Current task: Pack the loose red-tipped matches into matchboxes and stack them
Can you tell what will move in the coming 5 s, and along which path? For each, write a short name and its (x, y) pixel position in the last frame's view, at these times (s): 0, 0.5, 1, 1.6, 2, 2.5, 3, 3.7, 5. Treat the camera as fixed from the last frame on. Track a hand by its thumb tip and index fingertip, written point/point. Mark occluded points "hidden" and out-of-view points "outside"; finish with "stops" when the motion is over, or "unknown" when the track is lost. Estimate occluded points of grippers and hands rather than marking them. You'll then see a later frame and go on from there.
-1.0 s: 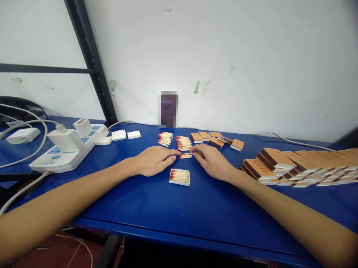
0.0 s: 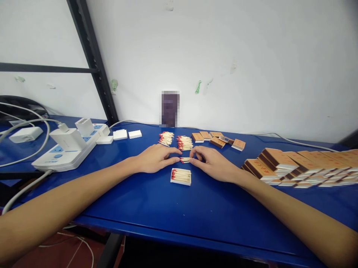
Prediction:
small bunch of red-tipped matches: (185, 160) (183, 162) (183, 161) (182, 171) (181, 175) (181, 174) (181, 175) (181, 174) hidden
left hand: (180, 159)/(182, 156) (184, 162)/(183, 162) (181, 160)/(179, 163) (183, 173)/(182, 175) (182, 172)/(180, 169) (181, 174)/(175, 171) (182, 170)/(174, 172) (181, 176)/(175, 173) (181, 174)/(178, 171)
right hand: (191, 159)/(193, 161) (185, 161)/(187, 162) (183, 162)/(186, 166) (187, 175)/(190, 179) (188, 176)/(189, 177) (188, 173)/(190, 175) (187, 175)/(189, 177) (188, 177)/(190, 181) (191, 169)/(187, 173)

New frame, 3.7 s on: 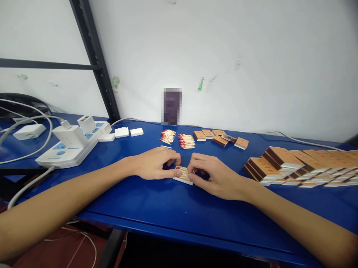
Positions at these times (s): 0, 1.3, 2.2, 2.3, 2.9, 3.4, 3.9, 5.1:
left hand: (183, 174)/(176, 170) (183, 172)/(179, 169) (179, 172)/(178, 173) (180, 172)/(179, 173) (179, 171)/(178, 172) (177, 168)/(180, 170) (179, 169)/(180, 171) (181, 176)/(187, 173)
right hand: (190, 174)/(191, 179) (193, 167)/(189, 171) (188, 172)/(188, 173) (188, 172)/(189, 174) (190, 171)/(190, 172) (190, 169)/(190, 172) (190, 167)/(188, 171) (191, 168)/(187, 170)

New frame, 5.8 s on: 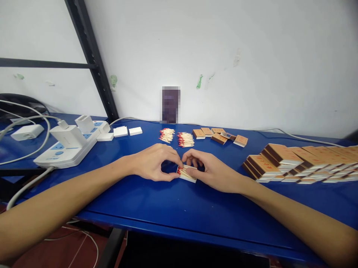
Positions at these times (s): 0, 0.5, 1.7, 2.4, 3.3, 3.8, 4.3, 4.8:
white matchbox tray with matches: (187, 173) (187, 173) (187, 173) (187, 173) (186, 169) (181, 166) (177, 154) (179, 161)
orange matchbox sleeve: (219, 138) (219, 138) (219, 138) (219, 138) (211, 144) (208, 146) (205, 152) (197, 162)
left hand: (179, 176)/(184, 172) (178, 175)/(184, 170) (179, 176)/(185, 171) (180, 176)/(185, 173) (177, 172)/(184, 166) (177, 173)/(181, 159) (175, 160)/(174, 152) (176, 166)/(174, 162)
right hand: (187, 169)/(184, 165) (188, 170)/(189, 173) (190, 164)/(186, 167) (191, 169)/(185, 167) (210, 147)/(204, 138) (206, 150)/(204, 143) (203, 156)/(198, 142) (191, 170)/(183, 152)

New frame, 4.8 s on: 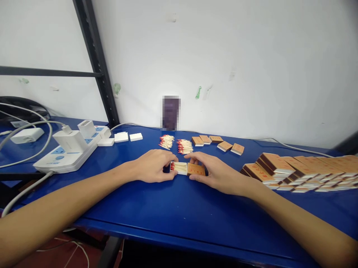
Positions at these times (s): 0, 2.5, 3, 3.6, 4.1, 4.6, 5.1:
orange matchbox sleeve: (225, 146) (225, 146) (223, 146) (220, 149) (218, 153) stops
empty white matchbox tray: (136, 137) (136, 137) (136, 137) (136, 137) (138, 136) (142, 128) (186, 182)
right hand: (191, 177)/(183, 159) (250, 154)/(245, 149) (232, 149)/(218, 143) (220, 158)/(213, 161) (180, 171)/(179, 172) (185, 163)/(181, 163) (192, 155)/(189, 155)

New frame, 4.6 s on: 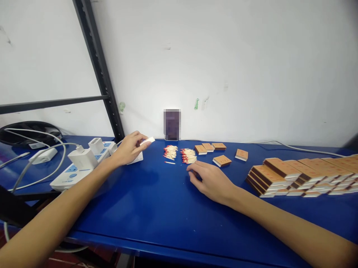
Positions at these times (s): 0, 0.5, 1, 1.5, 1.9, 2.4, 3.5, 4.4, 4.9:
empty white matchbox tray: (148, 141) (193, 192) (188, 207) (189, 208) (178, 197) (179, 185) (184, 186) (194, 191) (194, 191)
red-tipped match: hidden hidden (190, 163) (191, 169) (192, 171) (192, 173) stops
red-tipped match: (170, 163) (170, 163) (170, 163) (170, 163) (170, 163) (170, 163) (170, 163) (171, 162) (183, 170)
left hand: (150, 142)/(149, 145) (198, 195)/(180, 200) (189, 183)/(175, 190) (193, 204)/(179, 200) (179, 192)/(181, 194) (183, 169)/(183, 174) (182, 198)/(177, 184) (169, 163)/(169, 164) (180, 168)/(180, 171)
right hand: (191, 173)/(187, 173) (197, 164)/(194, 164) (195, 163)/(192, 165) (195, 167)/(195, 170) (197, 171)/(196, 172) (197, 170)/(197, 175) (196, 173)/(193, 173) (193, 172)/(190, 175) (197, 162)/(197, 165)

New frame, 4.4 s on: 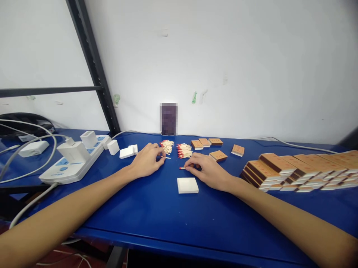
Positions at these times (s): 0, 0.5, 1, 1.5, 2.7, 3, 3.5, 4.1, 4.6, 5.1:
red-tipped match: (166, 157) (178, 165) (182, 165) (181, 164) (186, 167) stops
left hand: (164, 157)/(164, 159) (174, 163)/(174, 165) (178, 151)/(176, 157) (177, 153)/(175, 158) (177, 159)/(182, 160) (176, 162)/(182, 162) (176, 160)/(184, 159) (177, 161)/(186, 159) (179, 161)/(186, 161) (176, 163)/(186, 162)
right hand: (187, 167)/(184, 170) (193, 157)/(192, 160) (190, 159)/(192, 163) (186, 163)/(185, 167) (191, 158)/(186, 158) (191, 159)/(185, 159) (191, 160)/(187, 159) stops

